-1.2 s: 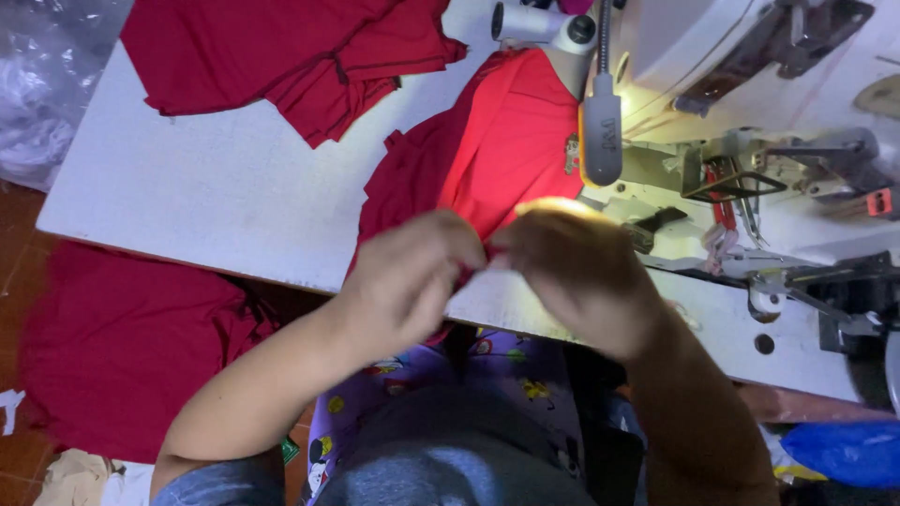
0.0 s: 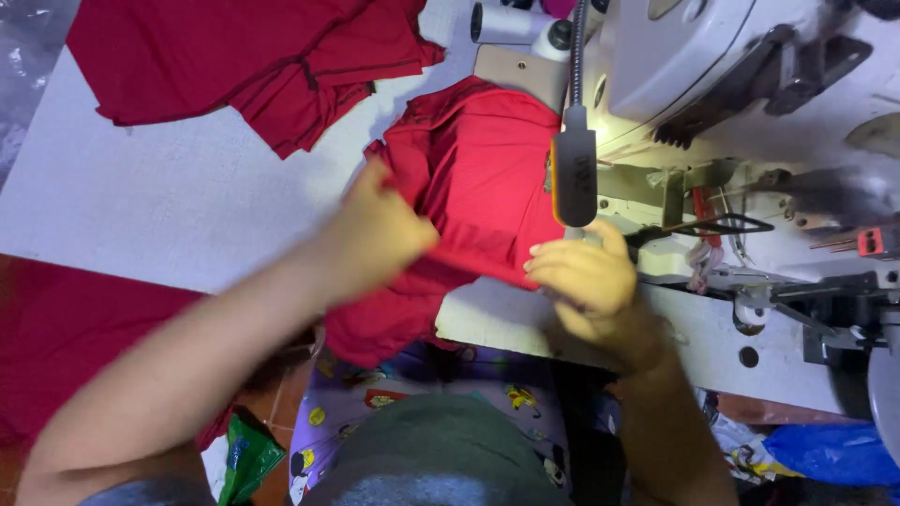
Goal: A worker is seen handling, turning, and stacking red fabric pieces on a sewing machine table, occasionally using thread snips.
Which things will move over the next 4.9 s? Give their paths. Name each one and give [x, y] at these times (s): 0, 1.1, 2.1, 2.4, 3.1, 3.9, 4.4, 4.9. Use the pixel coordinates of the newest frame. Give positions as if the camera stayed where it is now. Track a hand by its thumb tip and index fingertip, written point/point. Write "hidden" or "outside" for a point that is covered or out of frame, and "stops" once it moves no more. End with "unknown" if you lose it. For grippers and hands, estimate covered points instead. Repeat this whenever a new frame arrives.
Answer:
red T-shirt with white print: [457, 211] [379, 217] [450, 278] [449, 253] [469, 225] [440, 218] [418, 227] [443, 282]
left hand: [396, 236]/[404, 243] [290, 86]/[290, 75] [428, 211]/[434, 156] [521, 233]/[544, 185] [538, 125]/[563, 90] [411, 206]/[407, 194] [324, 216]/[322, 231] [523, 233]/[533, 181]
right hand: [555, 285]/[531, 279] [548, 193]/[528, 178] [502, 416]/[484, 406] [500, 393]/[481, 384] [545, 315]/[512, 296] [557, 242]/[538, 243] [515, 246]/[517, 251] [495, 416]/[480, 409]

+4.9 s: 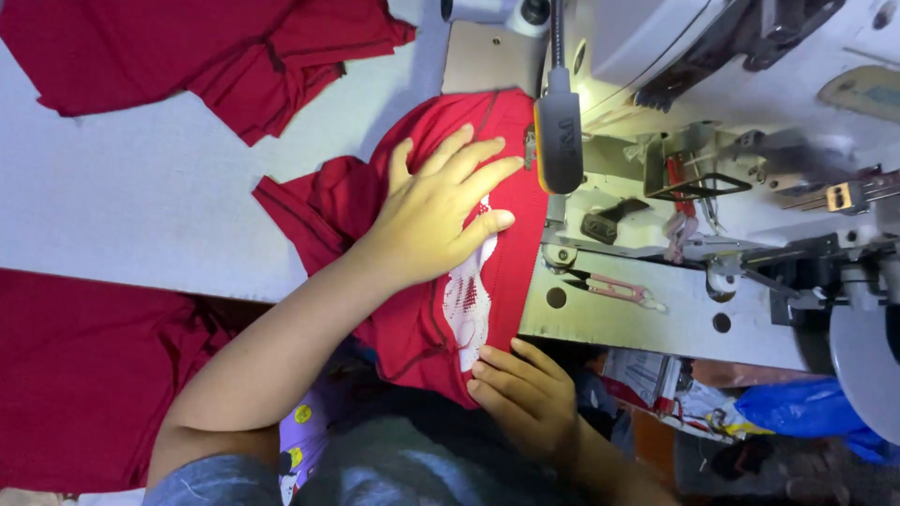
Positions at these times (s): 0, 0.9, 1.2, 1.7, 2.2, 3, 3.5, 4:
red T-shirt with white print: [429, 267] [451, 199] [451, 180] [442, 249] [434, 230] [458, 182] [431, 159] [427, 159]
left hand: [506, 214]/[513, 163] [442, 204]/[449, 181] [384, 248]/[383, 258] [400, 171]/[410, 123] [509, 219]/[521, 159] [516, 90]/[536, 59] [516, 119]/[534, 95] [499, 122]/[514, 98]
right hand: [488, 397]/[473, 391] [523, 259]/[505, 254] [533, 236]/[515, 243] [476, 415]/[457, 412] [497, 359]/[477, 358] [534, 271]/[512, 263] unknown

